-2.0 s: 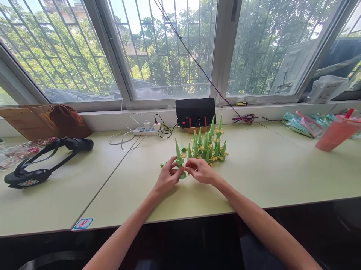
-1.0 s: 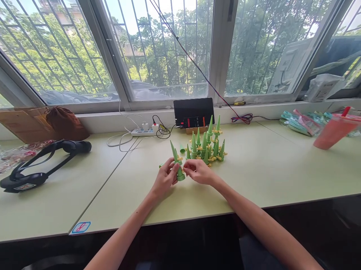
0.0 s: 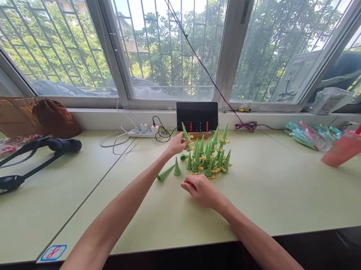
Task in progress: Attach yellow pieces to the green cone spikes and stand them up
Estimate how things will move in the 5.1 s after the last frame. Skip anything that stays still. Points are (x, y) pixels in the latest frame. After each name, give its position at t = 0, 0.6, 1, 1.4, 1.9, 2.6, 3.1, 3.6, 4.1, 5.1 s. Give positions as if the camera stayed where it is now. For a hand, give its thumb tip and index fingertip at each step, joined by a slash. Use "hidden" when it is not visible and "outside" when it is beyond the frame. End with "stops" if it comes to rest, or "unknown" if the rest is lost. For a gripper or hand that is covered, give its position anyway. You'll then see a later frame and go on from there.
green cone spike with yellow valve: (186, 137) (188, 141) (188, 145) stops
left hand: (192, 142)/(188, 140) (194, 151)/(188, 146) (192, 155)/(189, 150) (185, 158)/(182, 149) (178, 158)/(177, 153) (183, 159)/(179, 159) (183, 159)/(181, 157) (178, 161)/(177, 163) (190, 180)/(194, 178) (179, 170)/(176, 169)
right hand: (183, 184)/(190, 192) (182, 185)/(191, 192) (182, 186)/(190, 193) (182, 187)/(191, 194) (177, 207)/(187, 207) (177, 212)/(187, 208) (177, 212)/(187, 209) (195, 173)/(200, 182) (217, 177)/(222, 184) (210, 179)/(217, 188)

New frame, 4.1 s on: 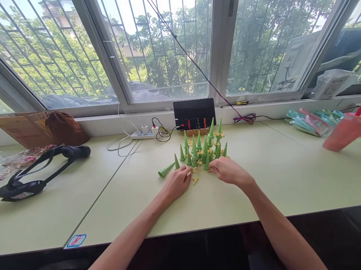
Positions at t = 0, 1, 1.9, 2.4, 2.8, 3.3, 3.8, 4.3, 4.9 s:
green cone spike: (177, 163) (177, 162) (175, 158) (181, 166) (181, 166) (182, 166) (180, 165) (181, 166) (183, 168)
small yellow valve piece: (195, 170) (195, 170) (195, 170) (191, 175) (192, 177) (193, 176) (189, 166) (188, 168) (188, 169)
left hand: (190, 174)/(194, 172) (179, 166)/(177, 165) (179, 163)/(178, 166) (184, 167)/(185, 169) stops
right hand: (215, 169)/(220, 176) (209, 172)/(215, 179) (192, 174)/(190, 172) (195, 173)/(192, 178) (195, 174)/(195, 178) (195, 173)/(196, 177) (193, 167)/(193, 170) (191, 167)/(192, 171) (191, 167)/(190, 170)

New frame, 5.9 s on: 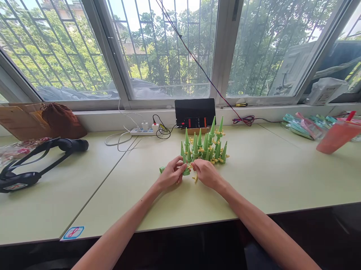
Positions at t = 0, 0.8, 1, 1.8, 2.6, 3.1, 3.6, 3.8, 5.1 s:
right hand: (193, 164)/(196, 172) (191, 166)/(193, 171) (191, 166)/(194, 172) (192, 165)/(189, 165) (192, 169)/(194, 174) (191, 168)/(195, 175) (192, 165)/(198, 174) (192, 163)/(196, 171) (191, 163)/(200, 173)

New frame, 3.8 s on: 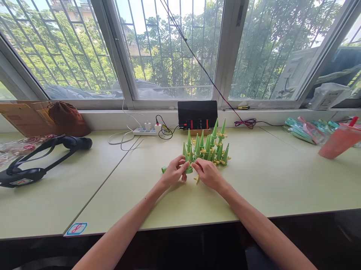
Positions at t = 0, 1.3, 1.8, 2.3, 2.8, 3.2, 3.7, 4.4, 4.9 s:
green cone spike: (188, 165) (189, 167) (188, 165) (189, 166) (189, 167) (189, 167) (188, 166) (183, 176) (183, 176)
left hand: (192, 163)/(188, 165) (193, 166)/(189, 167) (191, 162)/(188, 164) (192, 164)/(190, 166) (192, 165)/(190, 167) (192, 164)/(190, 167) (191, 162)/(188, 166) (186, 168)/(186, 166) (185, 163)/(185, 165)
right hand: (194, 164)/(198, 172) (193, 164)/(202, 174) (193, 164)/(198, 171) (194, 165)/(201, 172) (195, 165)/(200, 173) (194, 166)/(199, 174) (193, 164)/(196, 172) (200, 166)/(197, 169) (200, 168)/(198, 173)

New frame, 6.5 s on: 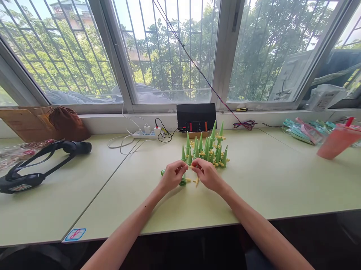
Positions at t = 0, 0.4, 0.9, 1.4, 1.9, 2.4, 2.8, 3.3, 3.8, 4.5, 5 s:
green cone spike: (183, 180) (183, 180) (183, 176) (183, 172) (181, 163) (183, 165) (186, 168) stops
left hand: (188, 166)/(187, 172) (188, 166)/(186, 173) (192, 174)/(189, 177) (188, 170)/(188, 169) (185, 164)/(186, 166) (188, 165)/(189, 165) (192, 173)/(192, 162) (191, 174)/(192, 163) stops

